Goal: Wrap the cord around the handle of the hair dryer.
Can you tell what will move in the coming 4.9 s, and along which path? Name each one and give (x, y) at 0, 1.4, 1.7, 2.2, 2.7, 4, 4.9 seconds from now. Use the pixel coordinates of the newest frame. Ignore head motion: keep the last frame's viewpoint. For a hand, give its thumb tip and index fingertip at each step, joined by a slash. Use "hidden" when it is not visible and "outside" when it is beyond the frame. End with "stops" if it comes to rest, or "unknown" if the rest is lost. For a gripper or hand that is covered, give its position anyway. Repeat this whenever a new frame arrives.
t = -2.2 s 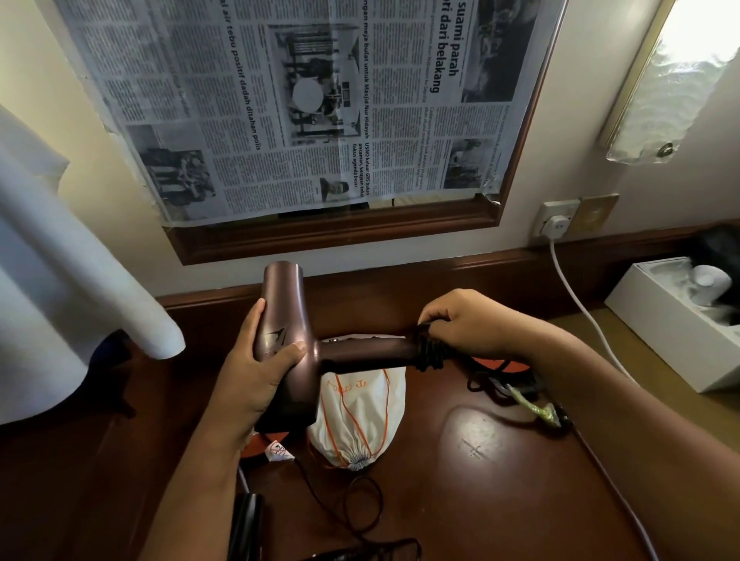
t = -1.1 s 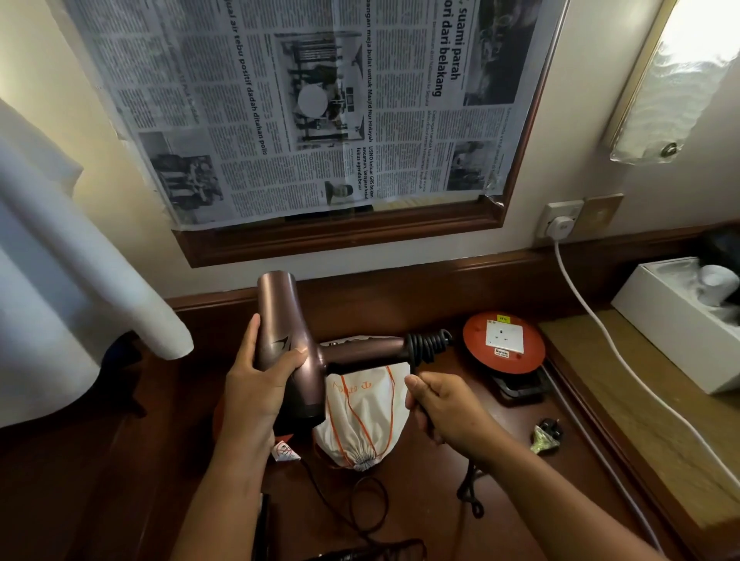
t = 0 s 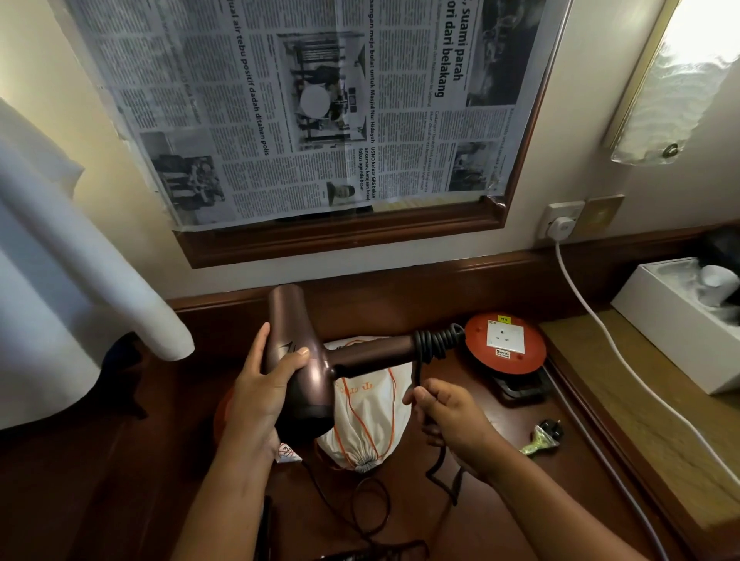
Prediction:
left hand: (307, 348)/(268, 317) (319, 353)/(287, 307) (319, 366)/(289, 305) (320, 354)/(285, 307) (305, 354)/(261, 312) (304, 348)/(261, 314) (306, 353)/(274, 305)
right hand: (416, 389)/(408, 406) (437, 347)/(430, 348) (433, 334)/(430, 332) (423, 338)/(421, 344) (422, 350)/(413, 357) (410, 373)/(411, 404) (423, 368)/(419, 372)

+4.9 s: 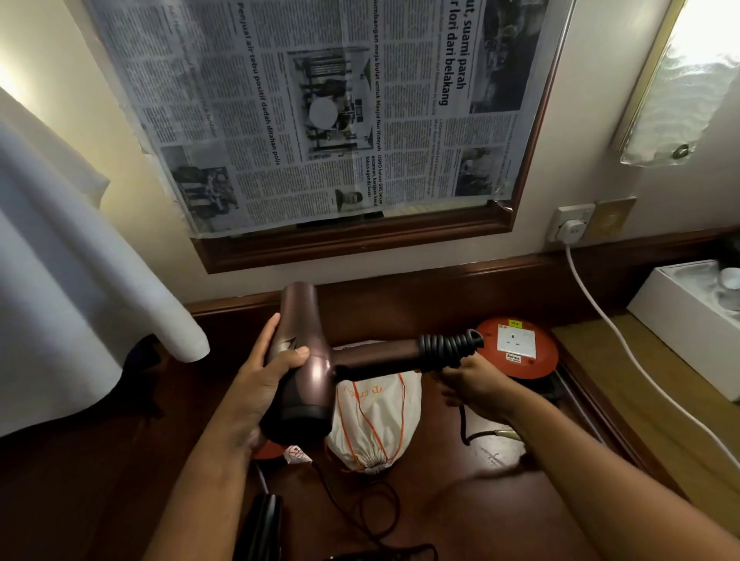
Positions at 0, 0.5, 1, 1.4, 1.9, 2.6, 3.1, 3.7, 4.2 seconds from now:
bronze hair dryer: (320, 365) (322, 370) (329, 372) (328, 370) (320, 348) (328, 338) (328, 343) (323, 349) (330, 360)
left hand: (314, 353)/(284, 308) (310, 359)/(294, 303) (323, 359)/(300, 299) (321, 346)/(286, 304) (311, 335)/(264, 292) (313, 322)/(272, 286) (315, 327)/(285, 288) (311, 336)/(292, 292) (324, 351)/(302, 294)
right hand: (429, 370)/(425, 374) (429, 341)/(424, 344) (426, 335)/(428, 335) (423, 334)/(430, 341) (435, 354)/(418, 350) (425, 369)/(419, 385) (437, 349)/(431, 372) (456, 345)/(461, 352) (439, 325)/(443, 331)

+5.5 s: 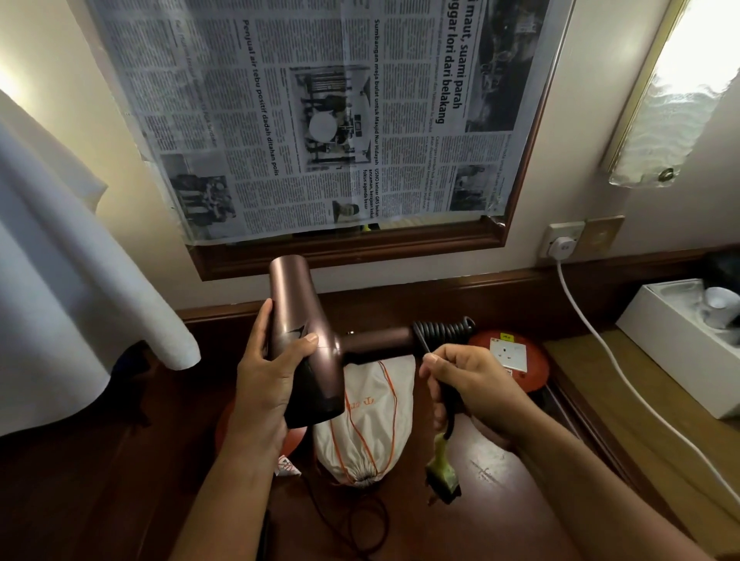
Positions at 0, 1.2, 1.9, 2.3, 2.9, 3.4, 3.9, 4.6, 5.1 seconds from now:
bronze hair dryer: (327, 348) (348, 395) (354, 377) (360, 359) (388, 372) (391, 386) (414, 394) (424, 405) (411, 424)
left hand: (316, 338)/(272, 295) (333, 377)/(294, 343) (350, 362)/(312, 325) (355, 343)/(323, 304) (393, 351)/(352, 303) (388, 367)/(345, 323) (412, 382)/(356, 341) (414, 386)/(366, 353) (403, 403)/(369, 372)
right hand: (425, 356)/(421, 377) (442, 417)/(449, 453) (454, 394)/(468, 418) (462, 378)/(466, 388) (464, 358)/(465, 367) (463, 381)/(460, 379) (473, 386)/(474, 377) (496, 399)/(499, 399) (490, 426)/(484, 397)

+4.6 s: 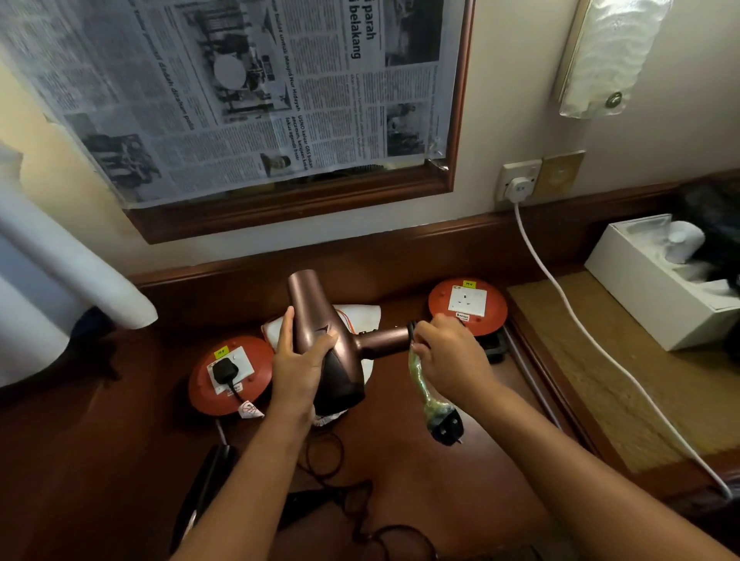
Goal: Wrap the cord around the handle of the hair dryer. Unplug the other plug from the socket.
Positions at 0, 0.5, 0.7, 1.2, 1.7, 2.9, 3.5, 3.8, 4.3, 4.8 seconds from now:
bronze hair dryer: (345, 348) (345, 364) (349, 373) (379, 399) (392, 421) (401, 417) (401, 415) (401, 411) (397, 407) (399, 380)
left hand: (333, 332)/(292, 303) (326, 348)/(301, 321) (331, 359)/(307, 332) (368, 381)/(341, 355) (389, 402)/(366, 380) (403, 394)/(379, 376) (405, 413)/(379, 385) (403, 420)/(382, 393) (356, 413)/(336, 391) (266, 405)/(254, 387)
right hand: (414, 339)/(418, 340) (409, 364)/(411, 339) (411, 381)/(413, 356) (443, 405)/(445, 388) (460, 413)/(451, 391) (461, 411)/(457, 395) (463, 410)/(460, 396) (461, 408)/(461, 391) (406, 388)/(405, 368) (311, 379)/(319, 360)

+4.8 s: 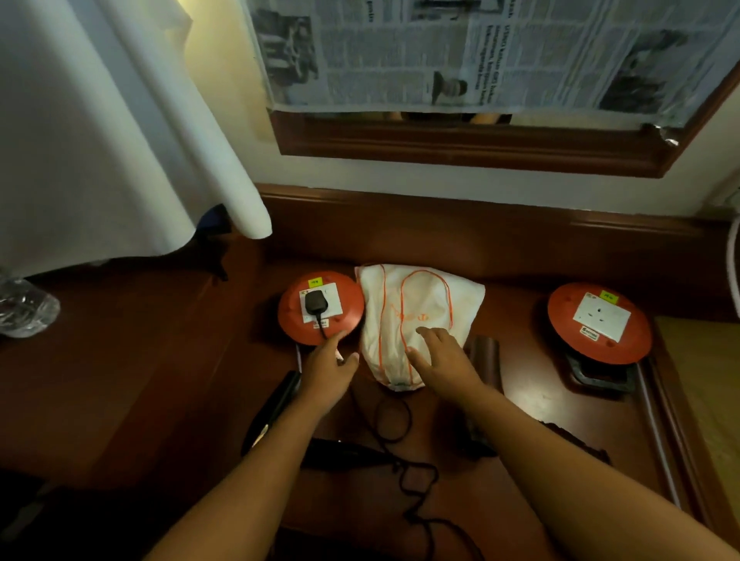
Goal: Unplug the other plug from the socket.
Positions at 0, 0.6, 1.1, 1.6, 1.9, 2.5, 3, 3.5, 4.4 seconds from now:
left hand: (355, 356)/(345, 333) (307, 317)/(303, 293) (313, 310)/(303, 287) (313, 309)/(306, 289) (314, 309)/(306, 289) (313, 309)/(306, 289) (307, 315)/(301, 286) (305, 320)/(294, 291) (304, 320)/(295, 291)
right hand: (408, 348)/(417, 328) (330, 312)/(338, 299) (329, 307)/(328, 290) (327, 305)/(328, 289) (329, 304)/(328, 289) (326, 300)/(328, 287) (316, 305)/(326, 283) (304, 312)/(315, 286) (304, 304)/(313, 283)

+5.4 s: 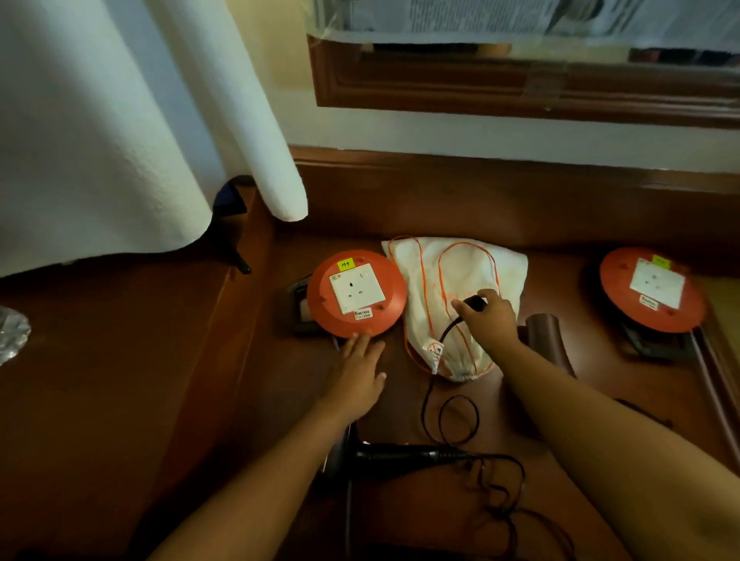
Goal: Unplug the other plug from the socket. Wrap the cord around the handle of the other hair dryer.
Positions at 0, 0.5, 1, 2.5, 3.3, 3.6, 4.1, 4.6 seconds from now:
black hair dryer: (353, 457) (343, 448) (334, 458) (563, 276) (511, 329) (461, 311) (409, 287) (446, 298)
black plug with cord: (474, 304) (490, 339) stops
left hand: (384, 369)/(381, 334) (428, 476)/(417, 440) (439, 462)/(426, 441) outside outside/(728, 326) outside/(693, 319) outside/(615, 235) outside/(671, 265)
right hand: (454, 300)/(476, 295) (483, 339)/(502, 342) (488, 419)/(482, 427) outside outside outside outside outside

